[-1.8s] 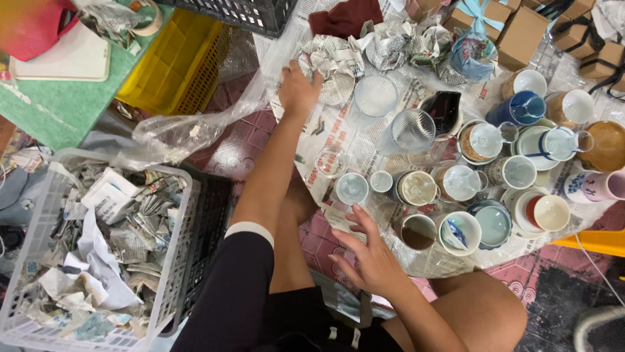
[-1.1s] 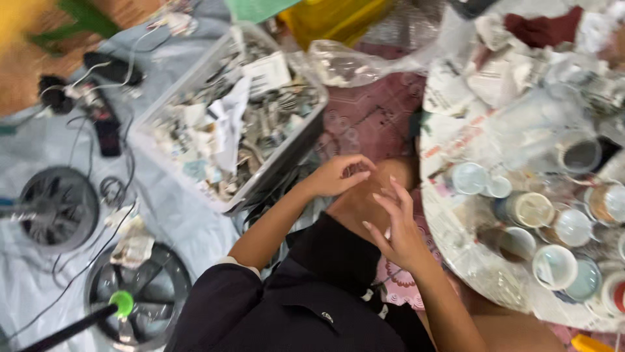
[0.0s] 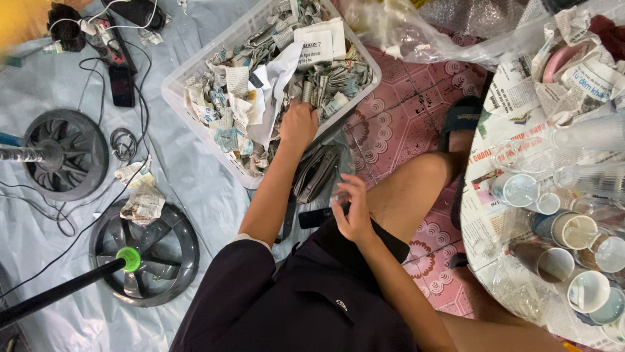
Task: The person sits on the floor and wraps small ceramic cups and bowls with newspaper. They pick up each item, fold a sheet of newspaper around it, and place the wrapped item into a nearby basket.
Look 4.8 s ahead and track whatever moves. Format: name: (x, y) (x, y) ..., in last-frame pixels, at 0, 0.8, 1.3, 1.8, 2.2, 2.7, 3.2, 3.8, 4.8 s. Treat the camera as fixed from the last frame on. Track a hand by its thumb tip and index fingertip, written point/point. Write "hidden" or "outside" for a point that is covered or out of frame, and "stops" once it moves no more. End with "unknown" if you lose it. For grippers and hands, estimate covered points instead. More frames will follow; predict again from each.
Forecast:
newspaper sheet with blue panel: (302, 96) (309, 107) (366, 198) (432, 273) (454, 291) (458, 294) (467, 307) (461, 289) (446, 289)
left hand: (316, 112)/(310, 113) (295, 110)/(293, 105) (354, 200)/(357, 190) (423, 317)/(435, 280) (448, 314)/(462, 285) (453, 314)/(470, 290) (464, 320)/(478, 297) (459, 283)/(473, 275) (475, 291)/(474, 277)
right hand: (333, 201)/(340, 184) (332, 198)/(338, 183) (371, 212)/(373, 191) (427, 281)/(431, 267) (444, 298)/(449, 294) (455, 298)/(455, 286) (472, 310)/(469, 297) (479, 308)/(476, 309) (459, 297)/(462, 285)

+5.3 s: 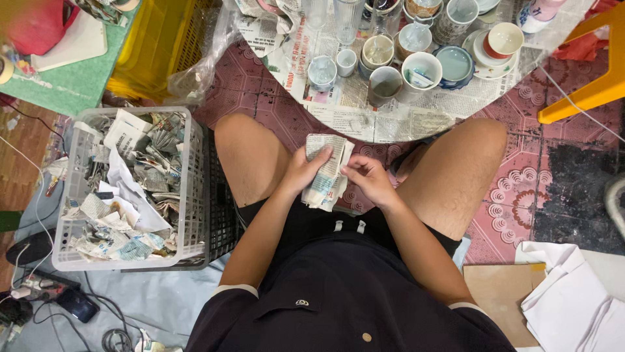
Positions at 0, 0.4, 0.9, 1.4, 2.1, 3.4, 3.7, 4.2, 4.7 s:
newspaper sheet with blue panel: (327, 171) (344, 155) (352, 162) (364, 143) (362, 182) (303, 108) (287, 136) (280, 170) (322, 167)
left hand: (328, 147)/(333, 144) (343, 173)/(332, 141) (318, 147)/(321, 150) (309, 137)/(307, 132) (312, 133)/(317, 136) (232, 153)/(229, 147) (222, 169)/(212, 168) (326, 162)/(310, 125) (328, 134)/(300, 95)
right hand: (343, 169)/(342, 170) (367, 148)/(363, 152) (387, 152)/(370, 146) (418, 143)/(398, 130) (411, 139)/(394, 134) (426, 139)/(409, 129) (370, 153)/(371, 143) (354, 162)/(355, 158) (389, 178)/(389, 177)

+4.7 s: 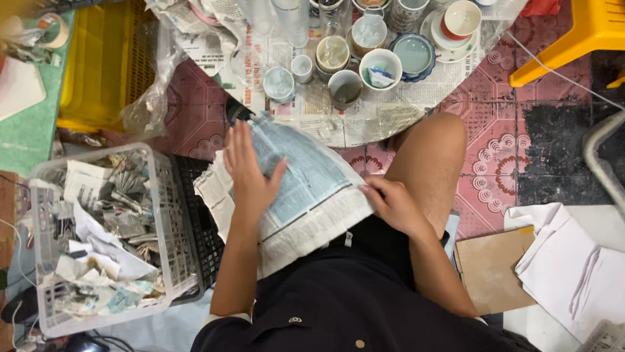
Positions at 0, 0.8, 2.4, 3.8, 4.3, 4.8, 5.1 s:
newspaper sheet with blue panel: (288, 194) (343, 154) (278, 195) (228, 205) (256, 211) (263, 207) (230, 226)
amber-brown ceramic bowl: hidden outside (486, 15) (239, 210) (242, 212) (245, 215) hidden
left hand: (286, 159)/(247, 125) (404, 138)/(410, 119) (326, 141)/(328, 133) (158, 216)/(145, 207) (258, 244)/(240, 218) (268, 237)/(246, 211) (269, 244)/(245, 213)
right hand: (360, 189)/(361, 186) outside (497, 42)/(482, 37) (256, 187)/(250, 177) (263, 192)/(258, 179) (294, 163)/(291, 164) (259, 237)/(241, 218)

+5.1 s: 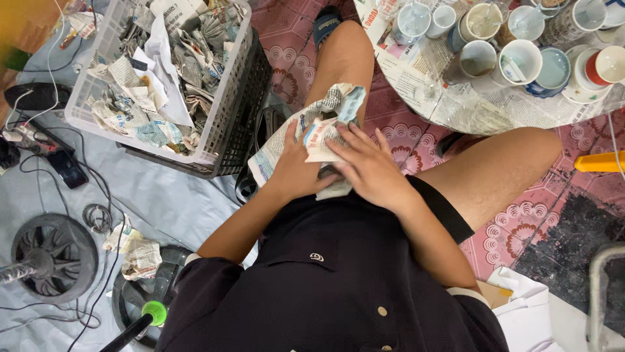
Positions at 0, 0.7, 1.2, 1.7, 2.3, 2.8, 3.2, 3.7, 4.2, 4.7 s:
newspaper sheet with blue panel: (317, 142) (315, 168) (312, 171) (338, 173) (359, 156) (351, 148) (348, 161) (330, 157) (350, 138) (351, 129)
left hand: (340, 179)/(336, 139) (325, 138)/(333, 115) (292, 136)/(292, 133) (340, 138)/(346, 137) (362, 153)/(368, 139) (362, 142)/(365, 130) (359, 148)/(363, 135) (318, 147)/(315, 143) (344, 142)/(338, 143) (363, 164)/(356, 140)
right hand: (340, 167)/(333, 141) (314, 197)/(313, 155) (358, 180)/(336, 167) (360, 181)/(355, 173) (355, 155)/(374, 120) (365, 148)/(364, 129) (365, 145)/(368, 130) (367, 137)/(372, 127) (367, 135)/(376, 128) (366, 138)/(371, 116)

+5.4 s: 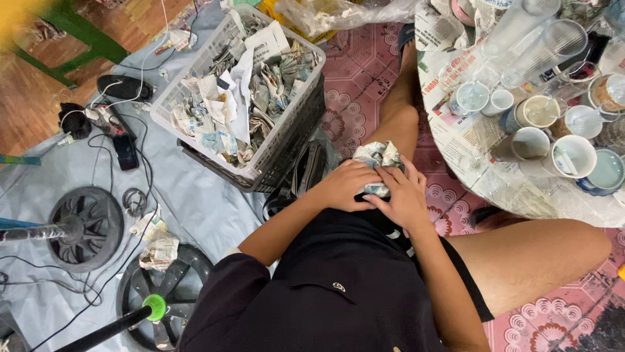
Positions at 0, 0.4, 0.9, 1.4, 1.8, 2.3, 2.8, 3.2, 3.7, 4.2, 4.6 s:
newspaper sheet with blue panel: (377, 166) (379, 166) (382, 163) (376, 159) (379, 158) (390, 157) outside outside stops
left hand: (370, 207)/(383, 177) (357, 187)/(372, 173) (371, 185)/(368, 181) (367, 178)/(370, 178) (362, 188)/(375, 173) (373, 176)/(383, 163) outside outside outside (371, 107)/(382, 85) (288, 124)/(292, 113)
right hand: (366, 198)/(377, 168) (367, 204)/(376, 172) (372, 189)/(375, 173) (365, 194)/(374, 169) (372, 188)/(376, 172) (403, 191)/(410, 158) (447, 147)/(450, 122) (436, 150)/(439, 124) (424, 152)/(425, 128) (390, 166)/(381, 148) (294, 165)/(284, 154)

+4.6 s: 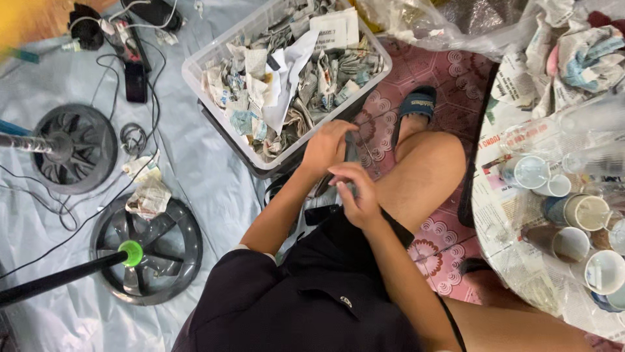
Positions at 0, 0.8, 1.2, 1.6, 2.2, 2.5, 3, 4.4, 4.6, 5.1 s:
newspaper piece with colour photos: hidden hidden (315, 70) (316, 61) (450, 204) (494, 238) (491, 269) (524, 295) (506, 283) (501, 248)
left hand: (345, 136)/(354, 127) (311, 111)/(305, 112) (328, 91)/(317, 82) (313, 71)/(305, 68) (425, 196)/(428, 184) (494, 216)/(502, 212) (507, 247)/(510, 242) (482, 300)/(524, 281) (481, 294)/(504, 280) (460, 224)/(478, 226)
right hand: (339, 185)/(334, 172) (328, 190)/(325, 175) (328, 189)/(325, 174) (332, 190)/(329, 174) (451, 214)/(479, 203) (497, 265)/(498, 261) (508, 278)/(503, 271) (559, 315)/(553, 298) (521, 297)/(514, 280) (521, 281)/(581, 296)

